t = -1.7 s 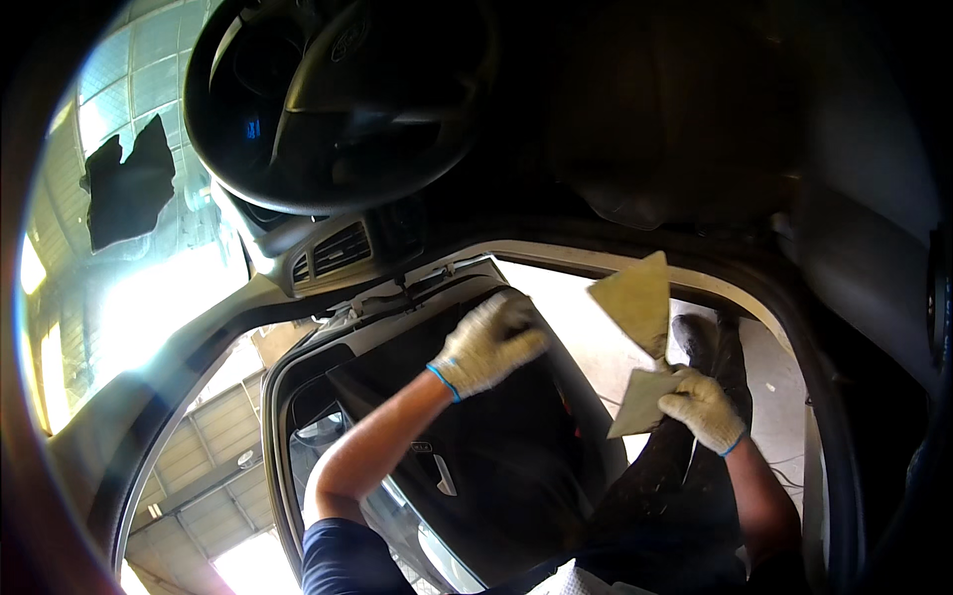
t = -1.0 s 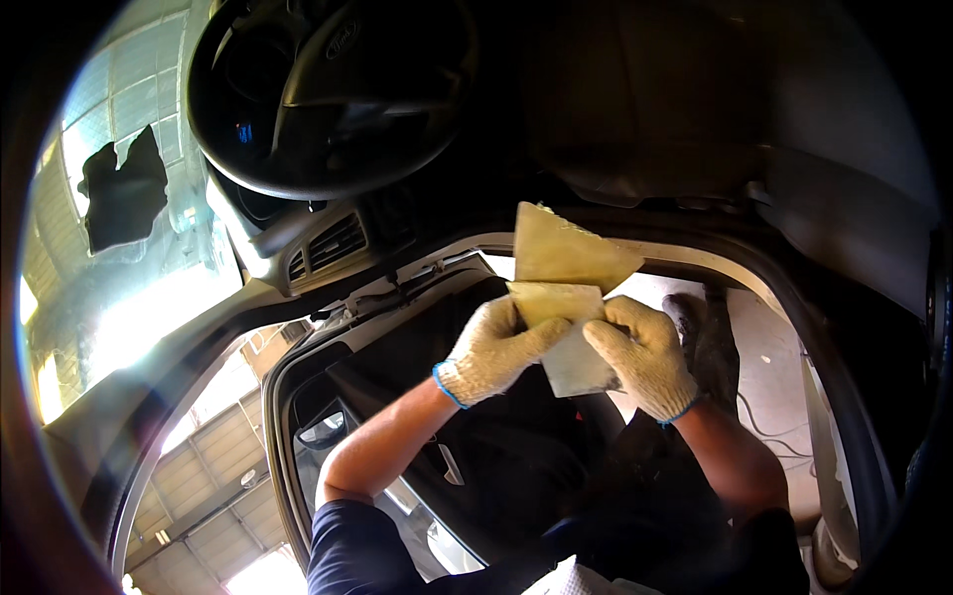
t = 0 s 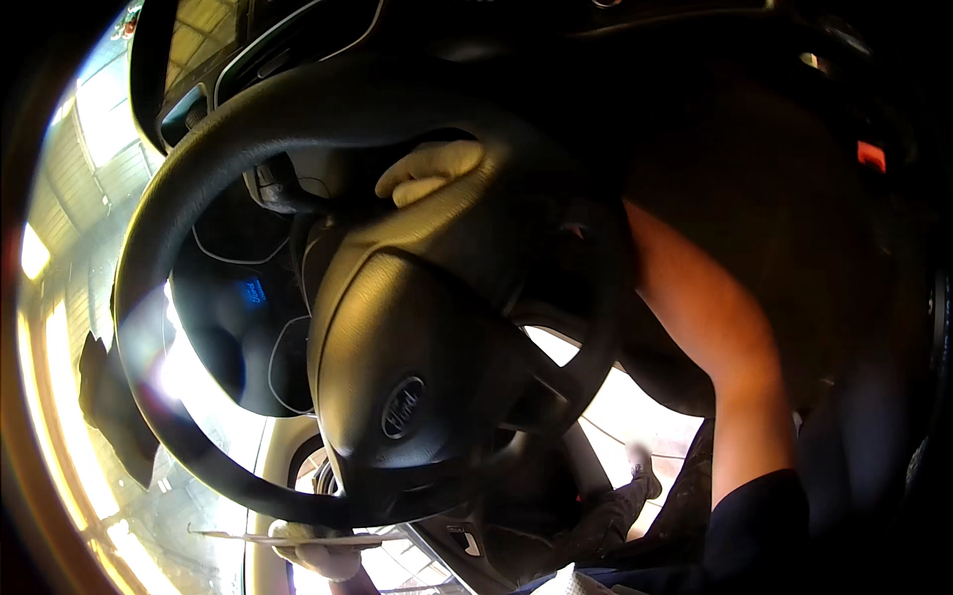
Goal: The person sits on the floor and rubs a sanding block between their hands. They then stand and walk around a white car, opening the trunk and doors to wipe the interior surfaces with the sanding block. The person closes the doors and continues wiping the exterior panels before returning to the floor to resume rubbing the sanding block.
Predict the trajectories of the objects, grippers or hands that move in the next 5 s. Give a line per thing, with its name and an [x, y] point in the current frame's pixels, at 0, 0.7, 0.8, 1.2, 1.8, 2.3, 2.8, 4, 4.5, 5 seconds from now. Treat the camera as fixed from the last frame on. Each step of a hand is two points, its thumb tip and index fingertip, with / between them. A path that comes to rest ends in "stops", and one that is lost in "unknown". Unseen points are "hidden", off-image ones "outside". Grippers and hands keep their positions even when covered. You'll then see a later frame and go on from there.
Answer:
pair of yellowish putty scrapers: [298, 538] [322, 537] [324, 531] [332, 518] [336, 528] [304, 521] [266, 491] [359, 448] hidden hidden
left hand: [294, 544]/[291, 501] [320, 522]/[325, 494] [325, 526]/[327, 498] [322, 516]/[333, 518] [315, 525]/[317, 513] [298, 528]/[312, 503] [276, 494]/[288, 475] [449, 434]/[452, 416] [685, 500]/[681, 474] [713, 583]/[718, 557]
right hand: [439, 136]/[421, 150] [530, 165]/[525, 165] [533, 161]/[527, 161] [574, 179]/[565, 175] [642, 313]/[638, 327] [636, 331]/[630, 334] [621, 378]/[614, 377] [655, 364]/[643, 380] stops

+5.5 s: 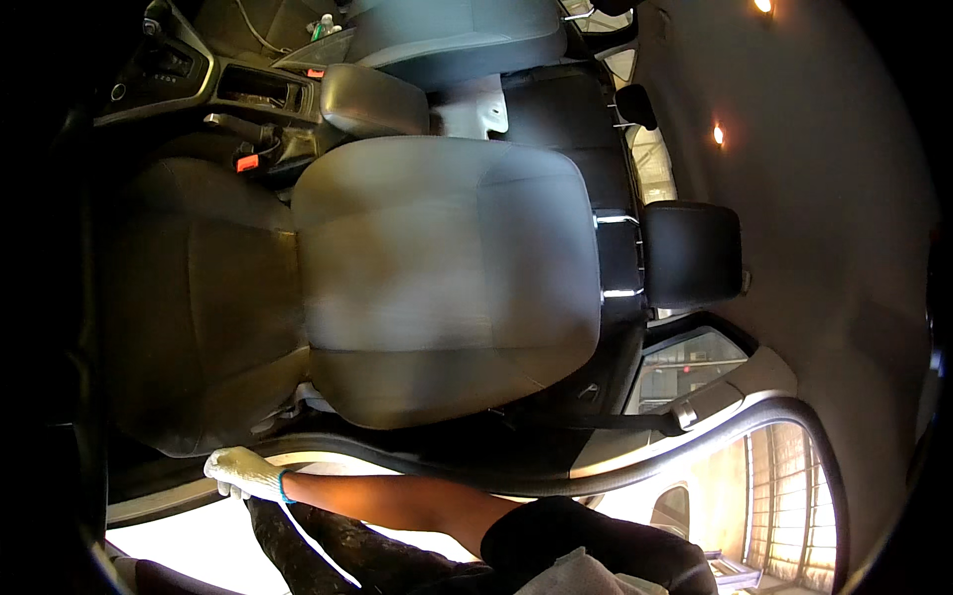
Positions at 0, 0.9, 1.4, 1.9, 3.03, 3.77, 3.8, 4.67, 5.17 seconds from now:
pair of yellowish putty scrapers: hidden [201, 342] [195, 308] [191, 310] [191, 312] [193, 312] [192, 312] [179, 319] [192, 313]
left hand: [257, 470]/[253, 470] [206, 359]/[207, 365] [192, 320]/[193, 319] stops
right hand: [205, 466]/[210, 476] [348, 126]/[353, 102] outside outside outside outside outside/[732, 1] outside outside

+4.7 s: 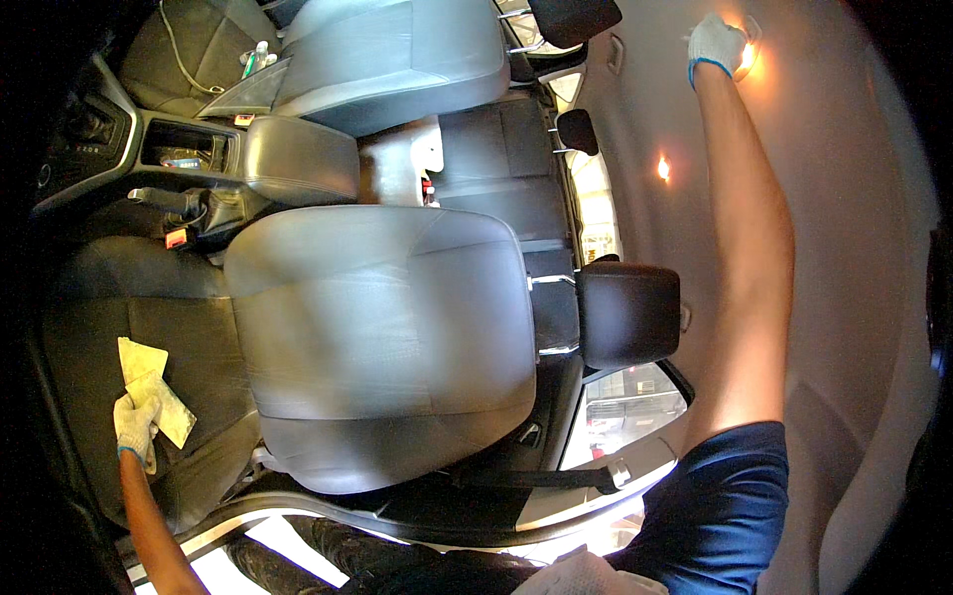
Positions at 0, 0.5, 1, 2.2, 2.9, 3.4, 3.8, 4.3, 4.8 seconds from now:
pair of yellowish putty scrapers: [152, 388] [163, 382] [176, 381] [266, 552] [409, 590] outside [484, 567] [483, 527] [484, 474]
left hand: [161, 394]/[163, 395] [163, 391]/[164, 391] [173, 389]/[173, 388] [272, 558]/[269, 557] outside outside outside [551, 593]/[531, 592] outside
right hand: [710, 27]/[713, 35] [716, 24]/[718, 28] [694, 22]/[699, 22] [286, 534]/[279, 520] [397, 594]/[388, 590] outside [491, 564]/[481, 562] [492, 520]/[481, 513] [489, 480]/[486, 470]

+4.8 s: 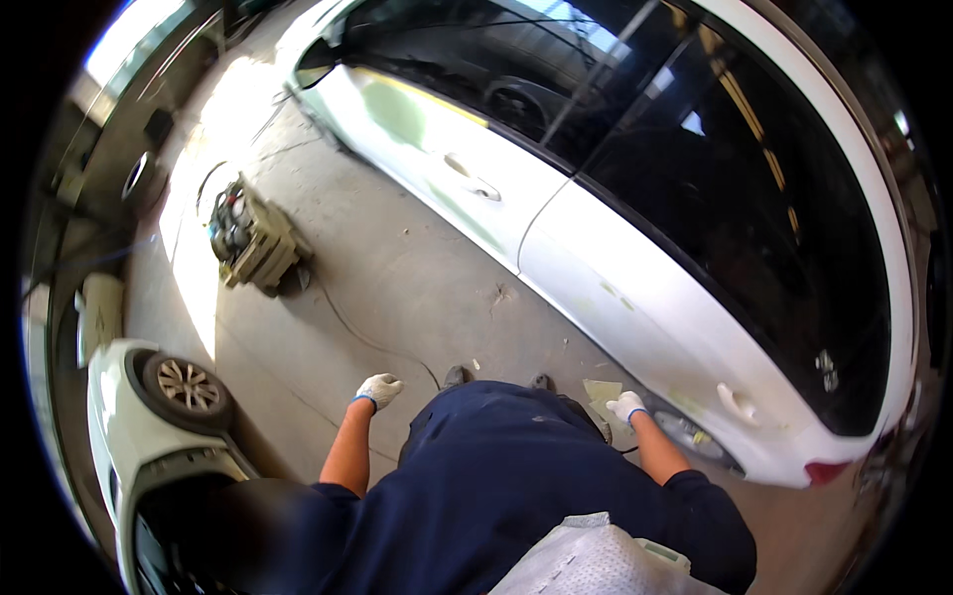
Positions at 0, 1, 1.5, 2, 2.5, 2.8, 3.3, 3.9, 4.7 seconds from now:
pair of yellowish putty scrapers: [605, 399] [514, 553] [581, 522] [561, 499] [569, 487] [567, 487] [567, 483] [569, 482] [562, 500]
left hand: [398, 386]/[393, 385] [637, 419]/[648, 405] [711, 406]/[731, 396] [715, 406]/[732, 395] [712, 413]/[734, 391] [715, 403]/[737, 390] [714, 403]/[734, 392] [710, 404]/[730, 392] [696, 390]/[714, 381]
right hand: [601, 406]/[611, 407] [518, 552]/[511, 554] [585, 521]/[576, 525] [569, 495]/[559, 501] [576, 483]/[566, 489] [574, 485]/[564, 490] [575, 482]/[565, 485] [577, 480]/[567, 484] [567, 499]/[561, 500]

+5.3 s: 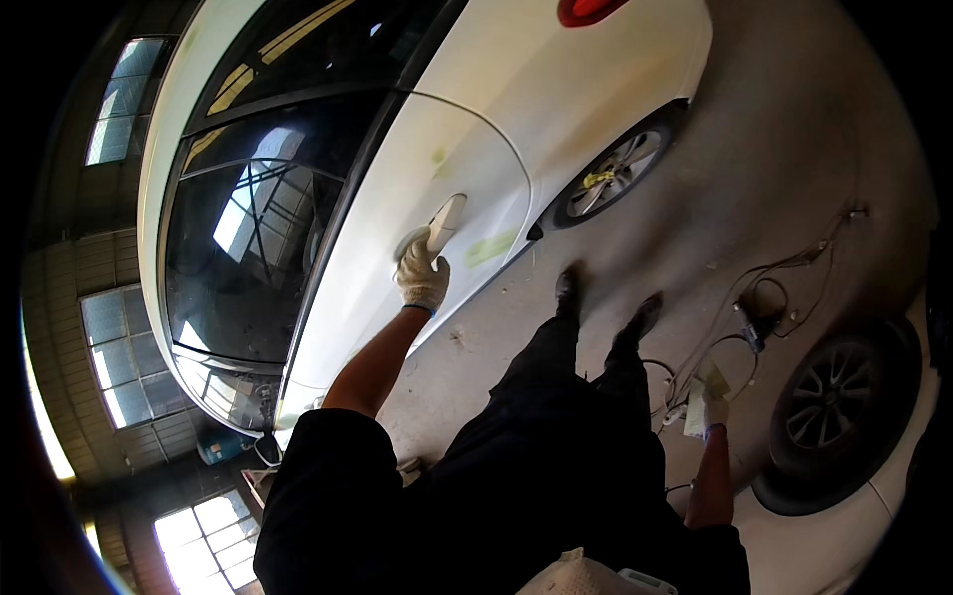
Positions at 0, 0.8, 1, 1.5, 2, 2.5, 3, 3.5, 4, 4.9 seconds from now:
pair of yellowish putty scrapers: [706, 397] [779, 346] [798, 330] [889, 257] hidden hidden hidden hidden outside outside
left hand: [443, 252]/[430, 227] [439, 282]/[415, 247] [471, 300]/[453, 288] [725, 120]/[711, 130] [784, 41]/[778, 54] [841, 44]/[839, 58] [808, 4]/[808, 18] outside outside outside
right hand: [707, 387]/[711, 397] [780, 341]/[778, 349] [794, 331]/[792, 336] [888, 250]/[890, 268] unknown

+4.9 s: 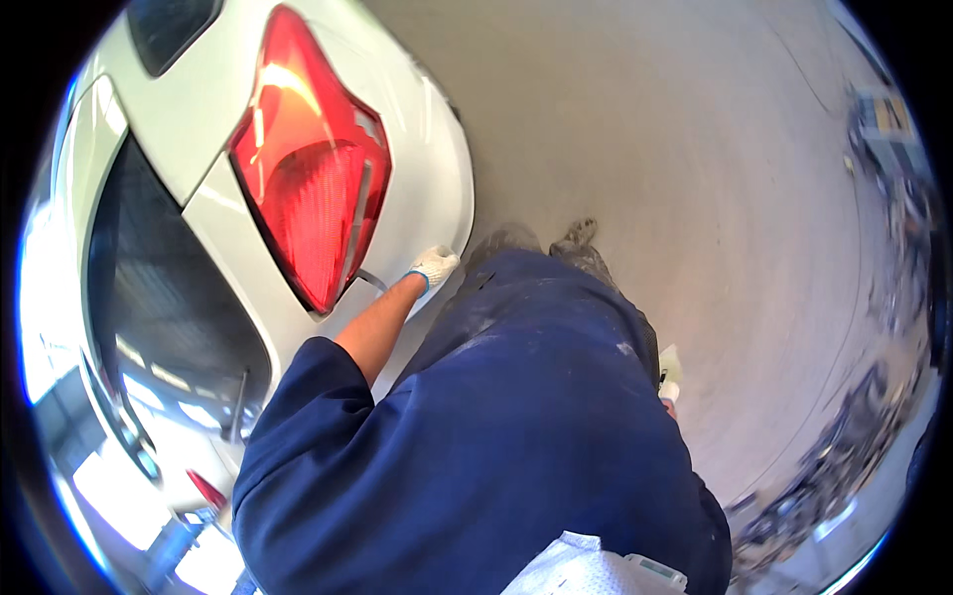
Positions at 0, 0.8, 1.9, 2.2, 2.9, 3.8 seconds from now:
pair of yellowish putty scrapers: [670, 369] [731, 41] outside hidden hidden hidden
left hand: [452, 262]/[444, 258] outside outside outside unknown
right hand: [652, 374]/[647, 383] [728, 35]/[731, 47] outside unknown

